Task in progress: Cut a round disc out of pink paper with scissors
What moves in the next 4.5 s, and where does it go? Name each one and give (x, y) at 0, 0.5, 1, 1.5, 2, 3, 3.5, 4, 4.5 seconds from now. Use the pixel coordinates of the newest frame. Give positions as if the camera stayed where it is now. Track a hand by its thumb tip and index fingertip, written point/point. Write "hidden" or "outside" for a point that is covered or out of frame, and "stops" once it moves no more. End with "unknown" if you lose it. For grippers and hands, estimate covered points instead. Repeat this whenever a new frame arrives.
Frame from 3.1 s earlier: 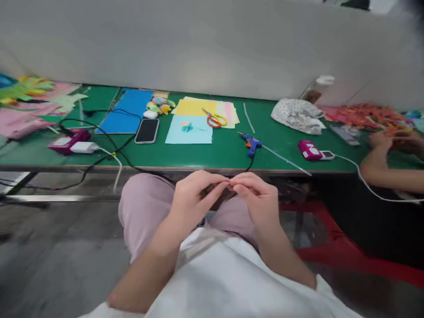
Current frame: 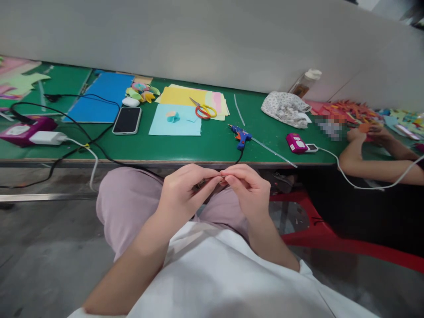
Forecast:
right hand: (225, 174)/(220, 177) (221, 177)/(221, 178) (221, 178)/(219, 173) (224, 176)/(221, 175) (222, 178)/(224, 180) (225, 178)/(226, 177) (221, 186)/(225, 172) (227, 177)/(226, 178) (222, 182)/(230, 183)

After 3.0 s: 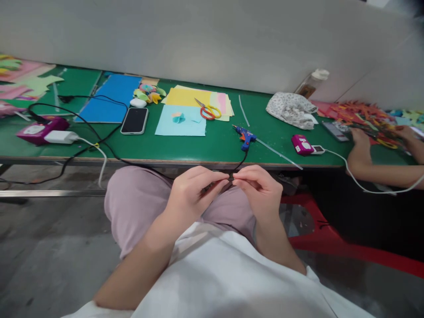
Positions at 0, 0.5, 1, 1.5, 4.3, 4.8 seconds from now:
thin light blue paper strip: (231, 179) (231, 179) (231, 179) (234, 182) hidden (182, 133)
right hand: (231, 179)/(232, 178) (227, 186)/(231, 172) (233, 178)/(232, 178) (228, 182)/(236, 184) (245, 142)/(243, 152) (240, 137)/(245, 148)

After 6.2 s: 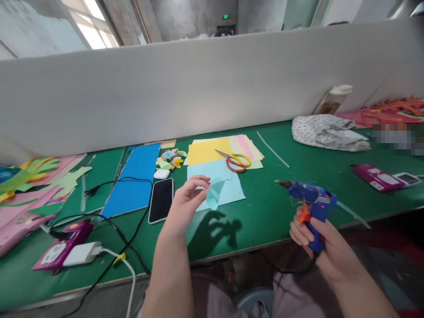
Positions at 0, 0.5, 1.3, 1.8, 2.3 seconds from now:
blue hot glue gun: (313, 200) (305, 209) (292, 224) (293, 228) (293, 228)
light blue folded paper flower: (215, 192) (220, 213) (226, 210) stops
left hand: (209, 186)/(208, 189) (220, 211)/(216, 209) (221, 204)/(221, 207) stops

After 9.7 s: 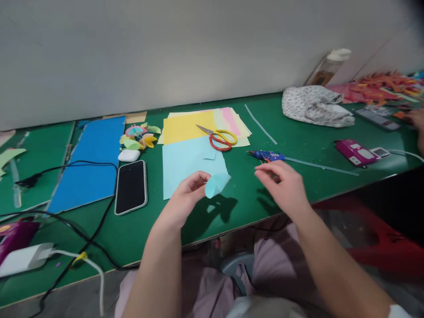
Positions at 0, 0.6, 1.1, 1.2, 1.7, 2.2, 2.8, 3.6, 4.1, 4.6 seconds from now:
light blue folded paper flower: (217, 183) (226, 178) (207, 168) (207, 168) (202, 166) (207, 167) (205, 166) (207, 167) stops
left hand: (220, 188)/(211, 186) (219, 182)/(215, 183) (200, 173)/(200, 178) (200, 173)/(199, 179) (199, 171)/(199, 174) (202, 173)/(203, 177) stops
right hand: (258, 170)/(256, 171) (235, 180)/(237, 185) (235, 174)/(232, 174) (231, 172)/(228, 173) (220, 177)/(220, 179) (229, 172)/(228, 175) (233, 170)/(232, 172) (229, 172)/(228, 175) (240, 169)/(238, 172) (236, 181)/(234, 182)

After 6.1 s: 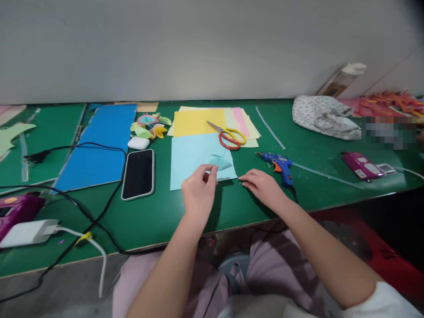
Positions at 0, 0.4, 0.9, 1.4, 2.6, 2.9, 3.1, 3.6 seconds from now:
light blue folded paper flower: (221, 163) (221, 163) (222, 163) (222, 163) (227, 163) (231, 164) (231, 166) (235, 168)
tiny light blue paper sliver: (240, 183) (240, 184) (242, 182) (220, 180) (218, 183) (222, 180) (221, 181) hidden
left hand: (216, 167)/(216, 173) (217, 168)/(217, 174) (217, 168)/(218, 174) (217, 165)/(215, 171) (225, 163)/(218, 172) (228, 165)/(221, 174) (227, 166)/(221, 174) (229, 168)/(223, 178)
right hand: (243, 182)/(238, 181) (243, 183)/(238, 182) (244, 181)/(241, 184) (221, 180)/(220, 179) (218, 187)/(216, 186) (218, 186)/(216, 178) (218, 188)/(214, 176) (221, 188)/(212, 187)

